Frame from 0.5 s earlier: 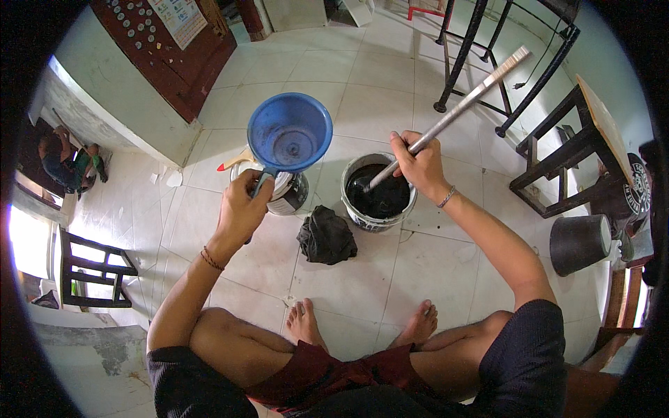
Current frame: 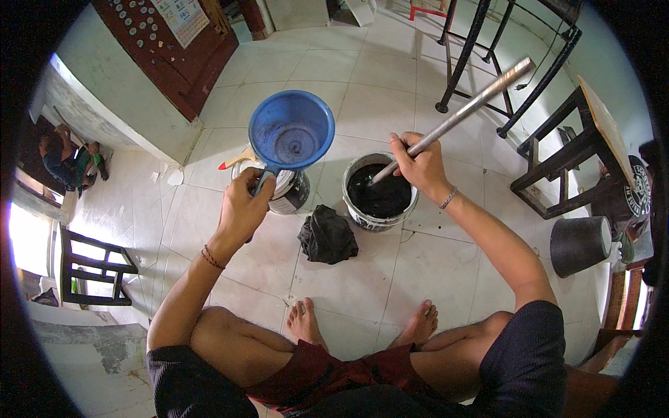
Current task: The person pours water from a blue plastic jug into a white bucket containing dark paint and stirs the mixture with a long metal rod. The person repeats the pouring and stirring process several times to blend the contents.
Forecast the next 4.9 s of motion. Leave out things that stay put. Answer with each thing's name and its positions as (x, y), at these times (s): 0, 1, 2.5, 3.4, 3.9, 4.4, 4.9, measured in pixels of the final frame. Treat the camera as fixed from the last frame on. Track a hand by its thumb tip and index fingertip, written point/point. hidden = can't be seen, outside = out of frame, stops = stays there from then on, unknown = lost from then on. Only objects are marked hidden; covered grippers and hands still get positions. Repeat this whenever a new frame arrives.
long metal rod: (447, 124) (430, 126) (411, 110) (421, 109) (453, 105) (471, 99) (481, 99)
right hand: (389, 143)/(400, 157) (387, 144)/(402, 161) (388, 142)/(402, 159) (388, 141)/(402, 160) (406, 97)/(427, 125) (428, 73)/(445, 111) (449, 59)/(455, 94)

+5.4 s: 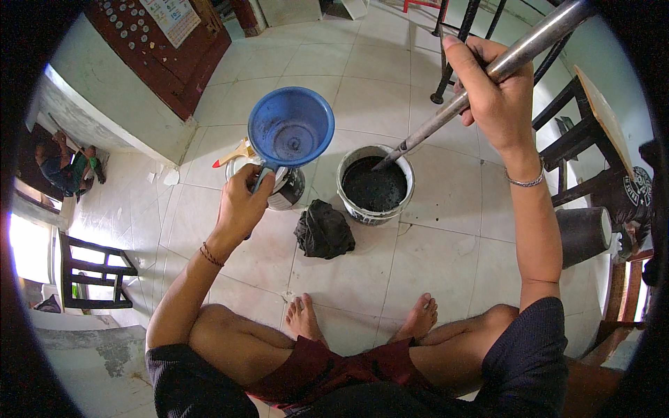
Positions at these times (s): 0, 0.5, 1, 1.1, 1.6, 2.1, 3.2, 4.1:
blue plastic jug: (291, 129) (292, 128) (292, 127) (292, 127) (293, 127) (321, 144) (340, 130) (220, 99)
long metal rod: (477, 88) (476, 87) (475, 87) (475, 86) (474, 86) (448, 83) (443, 84) (422, 102)
left hand: (271, 175)/(266, 179) (272, 174)/(266, 180) (272, 173)/(266, 179) (272, 173)/(267, 178) (272, 175)/(265, 177) (298, 185)/(290, 175) (317, 185)/(315, 163) (211, 156)/(213, 156)
right hand: (443, 44)/(448, 77) (444, 44)/(450, 79) (442, 45)/(449, 81) (442, 44)/(449, 81) (437, 43)/(448, 84) (395, 99)/(418, 116) (375, 143)/(397, 146) (378, 152)/(390, 156)

